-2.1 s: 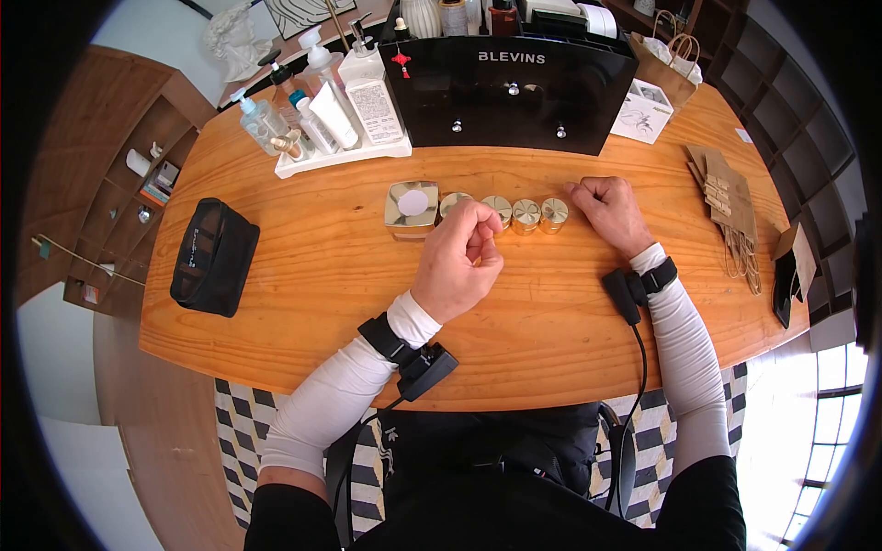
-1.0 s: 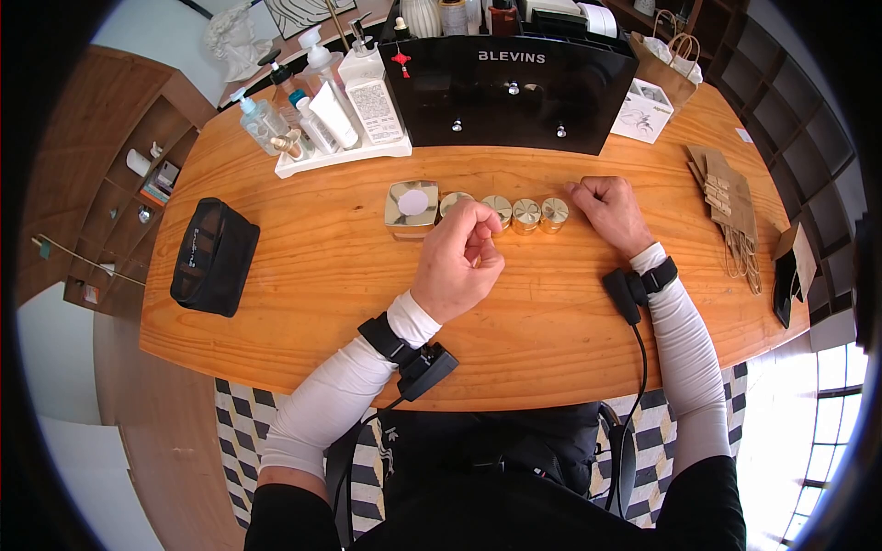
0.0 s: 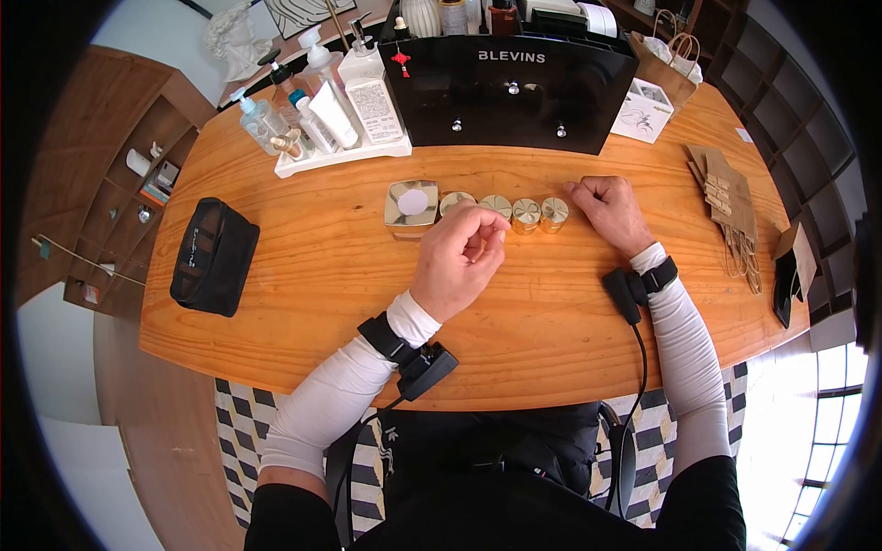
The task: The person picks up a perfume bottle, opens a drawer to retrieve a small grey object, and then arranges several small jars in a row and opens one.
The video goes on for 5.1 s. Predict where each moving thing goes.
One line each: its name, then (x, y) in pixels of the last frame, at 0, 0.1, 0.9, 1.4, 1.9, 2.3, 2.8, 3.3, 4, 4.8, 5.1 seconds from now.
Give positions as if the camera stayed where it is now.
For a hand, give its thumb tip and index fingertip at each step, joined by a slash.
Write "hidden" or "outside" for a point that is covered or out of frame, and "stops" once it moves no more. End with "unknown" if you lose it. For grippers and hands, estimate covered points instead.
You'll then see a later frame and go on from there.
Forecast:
left hand: (497, 236)/(499, 229) (498, 235)/(501, 228) (505, 234)/(500, 233) (500, 228)/(497, 225) (505, 234)/(497, 227) (506, 239)/(499, 238) (511, 238)/(500, 252) (510, 238)/(501, 253) (505, 242)/(500, 249) (508, 246)/(504, 244) (510, 254)/(504, 251)
right hand: (571, 186)/(589, 204) (571, 186)/(589, 204) (573, 182)/(592, 203) (576, 177)/(592, 204) (531, 232)/(523, 236) (530, 238)/(517, 239) (529, 241)/(517, 240) (529, 244)/(516, 241) (527, 244)/(516, 242) (527, 246)/(518, 246) (529, 254)/(525, 249)

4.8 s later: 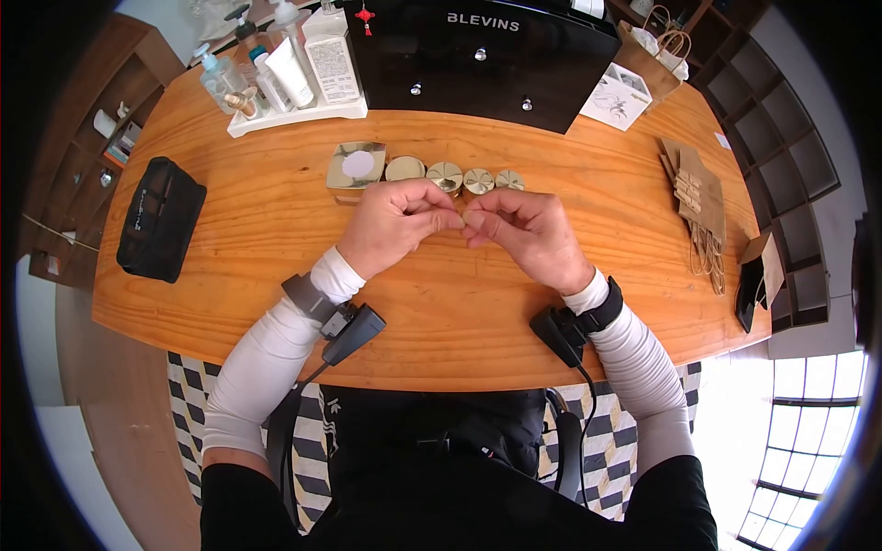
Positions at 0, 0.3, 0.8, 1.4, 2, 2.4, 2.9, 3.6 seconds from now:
left hand: (455, 216)/(450, 214) (456, 225)/(451, 221) (457, 234)/(450, 231) (458, 236)/(449, 233) (452, 221)/(446, 214) (456, 221)/(449, 215) stops

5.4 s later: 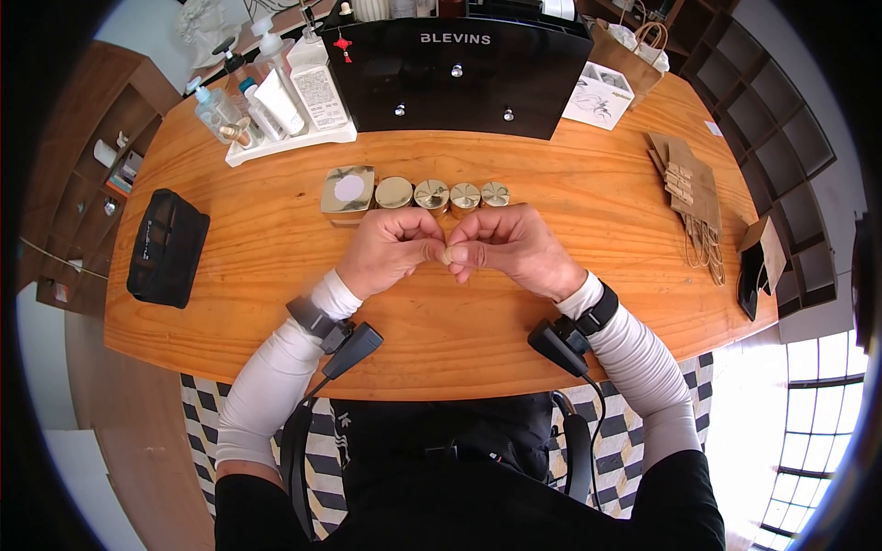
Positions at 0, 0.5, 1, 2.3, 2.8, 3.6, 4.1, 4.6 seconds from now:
left hand: (449, 247)/(438, 247) (446, 246)/(438, 247) (450, 251)/(439, 258) (451, 250)/(437, 259) (447, 241)/(436, 250) (448, 244)/(425, 256) stops

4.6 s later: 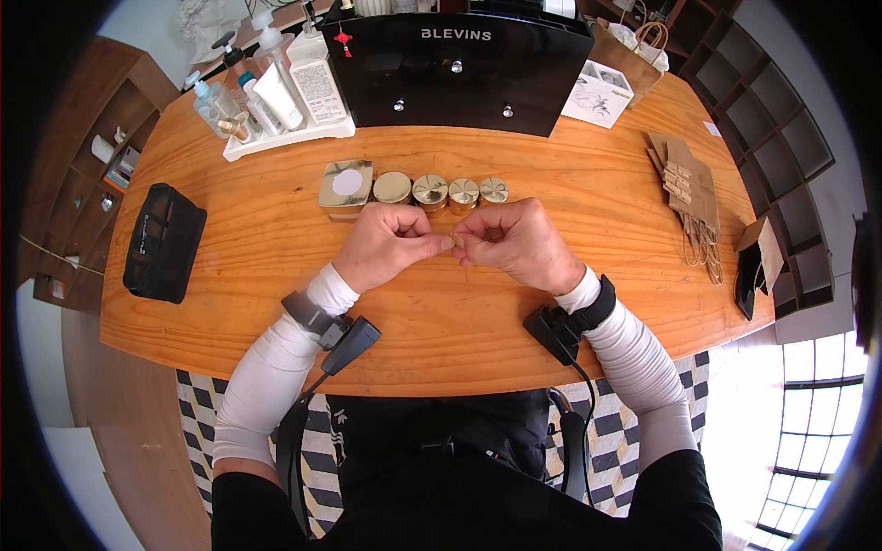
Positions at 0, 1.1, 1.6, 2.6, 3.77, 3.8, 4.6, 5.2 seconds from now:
left hand: (446, 242)/(424, 254) (445, 236)/(424, 251) (447, 241)/(428, 251) (437, 234)/(443, 231) (438, 236)/(442, 229) (438, 236)/(442, 229) (430, 251)/(431, 243) (431, 252)/(433, 249)
right hand: (464, 248)/(462, 242) (463, 231)/(452, 231) (469, 241)/(459, 243) (482, 211)/(507, 215) (513, 164)/(550, 176) stops

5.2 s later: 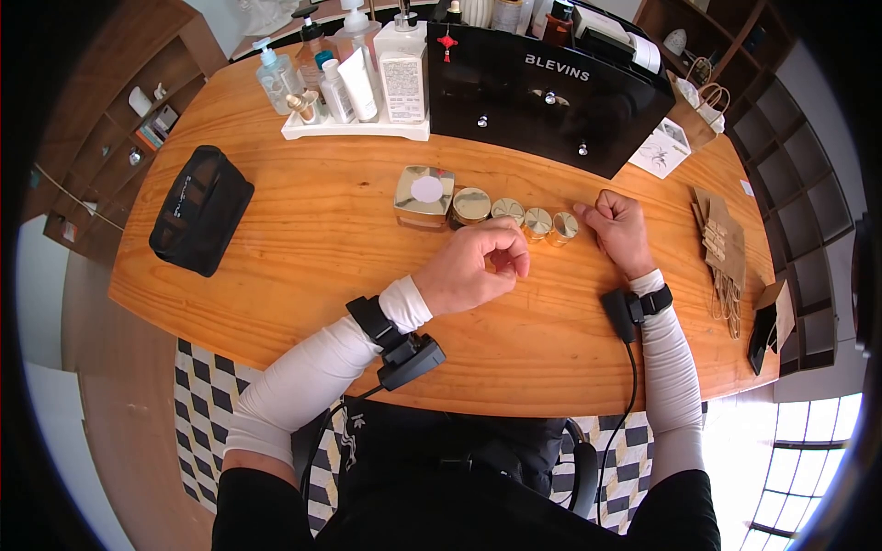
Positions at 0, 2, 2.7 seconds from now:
left hand: (506, 276)/(511, 274) (527, 272)/(527, 268) (520, 268)/(514, 257)

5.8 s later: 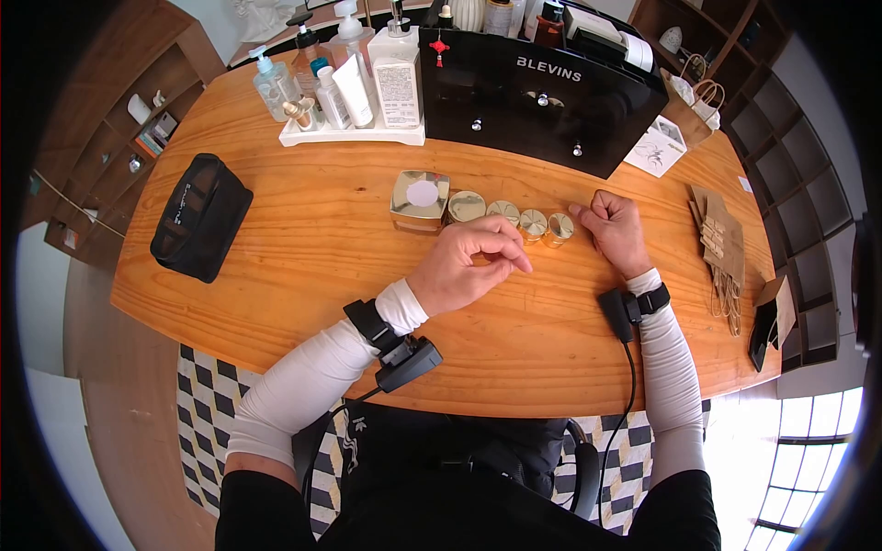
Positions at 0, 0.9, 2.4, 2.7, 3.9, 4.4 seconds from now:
left hand: (507, 267)/(524, 271) (515, 265)/(519, 262) (519, 282)/(512, 276) (515, 265)/(519, 267) (485, 261)/(507, 203) (493, 255)/(505, 197)

